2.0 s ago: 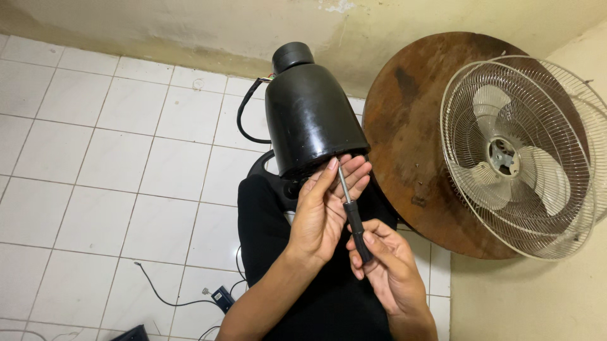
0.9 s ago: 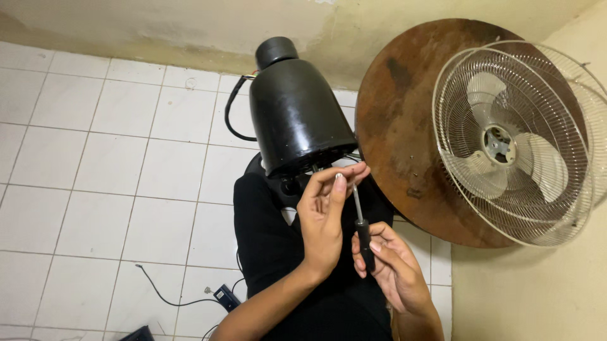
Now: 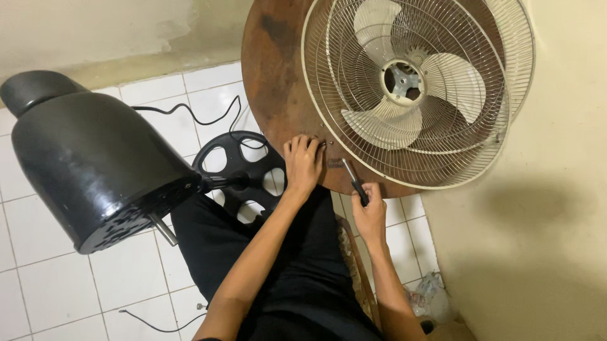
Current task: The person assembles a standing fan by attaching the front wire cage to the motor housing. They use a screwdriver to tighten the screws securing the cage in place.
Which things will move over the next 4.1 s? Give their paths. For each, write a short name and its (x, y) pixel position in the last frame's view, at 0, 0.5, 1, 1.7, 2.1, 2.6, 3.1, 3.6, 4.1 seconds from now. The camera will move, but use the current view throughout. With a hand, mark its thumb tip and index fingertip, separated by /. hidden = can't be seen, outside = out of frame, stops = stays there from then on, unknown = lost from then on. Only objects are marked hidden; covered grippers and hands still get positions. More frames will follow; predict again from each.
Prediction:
black-handled screwdriver: (357, 184) (356, 170) (358, 165) (346, 154) stops
large wire fan cage with open hub ring: (403, 81) (403, 81) (405, 76) (398, 76) (405, 74) (430, 96) (373, 134) (205, 185) (50, 265)
left hand: (322, 148)/(319, 142) (323, 148)/(320, 139) (313, 131)/(314, 122) (326, 117)/(328, 106) (325, 125)/(324, 112) (311, 166)/(314, 138) (225, 248)/(220, 204) outside/(102, 286) outside
right hand: (355, 191)/(361, 190) (354, 174)/(362, 168) (354, 164)/(364, 154) (378, 169)/(383, 158) (425, 184)/(418, 169) (522, 222)/(486, 183) (491, 202)/(486, 170) (406, 158)/(396, 129) (302, 146)/(300, 126)

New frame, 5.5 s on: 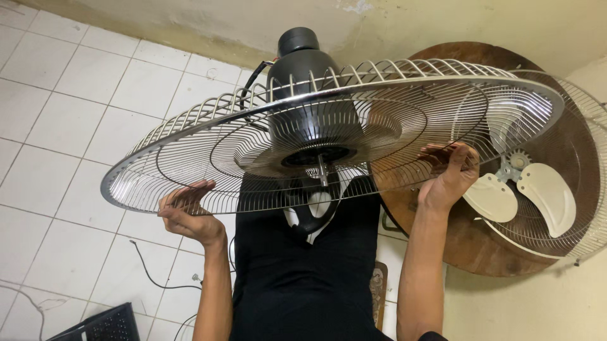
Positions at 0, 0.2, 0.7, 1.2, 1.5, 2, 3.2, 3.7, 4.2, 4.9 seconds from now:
large wire fan cage with open hub ring: (320, 150) (320, 147) (323, 148) (322, 145) (321, 144) (319, 143) (322, 132) (323, 128) (318, 115) (320, 111)
left hand: (158, 212)/(184, 190) (158, 212)/(184, 188) (158, 188)/(163, 178) (136, 174)/(156, 173) (137, 174)/(159, 175) (135, 176)/(159, 176) (291, 184)/(294, 178) stops
right hand: (465, 149)/(455, 149) (465, 146)/(456, 145) (473, 144)/(460, 143) (473, 140)/(463, 138) (449, 161)/(484, 159) (372, 170)/(370, 161) (383, 170)/(379, 167) (379, 169)/(376, 167) (379, 170)/(376, 168) (377, 176)/(375, 174)

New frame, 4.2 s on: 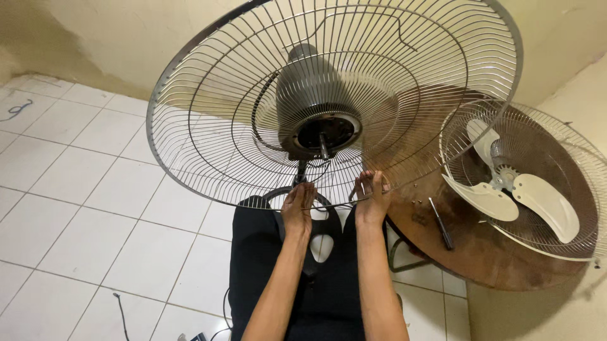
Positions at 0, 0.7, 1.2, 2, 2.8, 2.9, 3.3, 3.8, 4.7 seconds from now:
right hand: (381, 173)/(378, 174) (379, 177)/(377, 178) (379, 176)/(375, 177) (384, 175)/(376, 176) (425, 208)/(424, 201) (426, 210)/(430, 208) (424, 209)/(432, 205) (421, 200)/(426, 194) (422, 199)/(425, 199)

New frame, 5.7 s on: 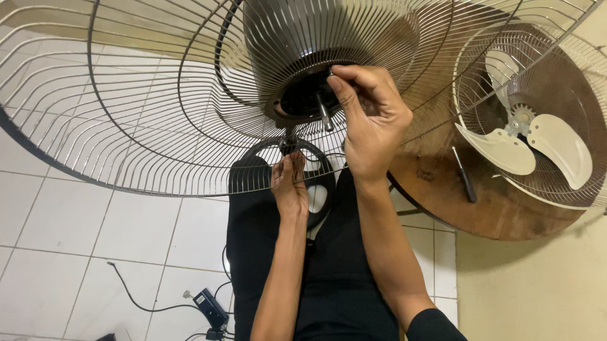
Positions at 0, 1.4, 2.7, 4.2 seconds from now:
large wire fan cage with open hub ring: (313, 87) (318, 89) (322, 94) (321, 101)
right hand: (332, 81)/(338, 69) (339, 65)/(349, 65) (342, 78)/(358, 68) (359, 188)/(355, 194)

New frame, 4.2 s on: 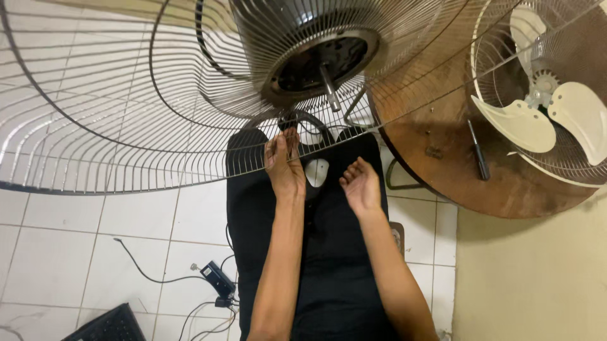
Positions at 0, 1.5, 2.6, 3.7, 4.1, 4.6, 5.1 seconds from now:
large wire fan cage with open hub ring: (320, 63) (340, 66) (543, 93) (505, 116) stops
left hand: (281, 138)/(280, 138) (281, 183)/(282, 182) (330, 159)/(331, 154) (299, 130)/(296, 130) (293, 119)/(289, 120) (290, 126)/(293, 120) (289, 123)/(285, 117)
right hand: (361, 160)/(357, 166) (449, 155)/(457, 133) (598, 173)/(592, 166) (579, 226)/(572, 222) (326, 206)/(337, 189) (320, 168)/(319, 169) (326, 174)/(333, 168)

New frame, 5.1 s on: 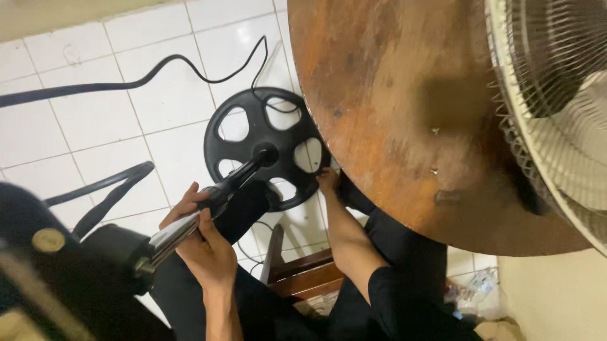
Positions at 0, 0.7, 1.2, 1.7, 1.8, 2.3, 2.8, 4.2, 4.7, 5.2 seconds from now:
left hand: (203, 216)/(191, 210) (213, 197)/(199, 198) (200, 204)/(185, 203) (197, 231)/(187, 217) (199, 234)/(186, 221) (222, 270)/(184, 250) (228, 245)/(211, 236) (227, 220)/(177, 198) (235, 205)/(228, 190) outside
right hand: (311, 172)/(319, 160) (319, 148)/(328, 140) (312, 152)/(320, 145) (310, 190)/(316, 182) (308, 190)/(315, 182) (313, 256)/(311, 229) (315, 259)/(293, 216) (147, 337)/(132, 297) (142, 293)/(140, 276) outside/(234, 249)

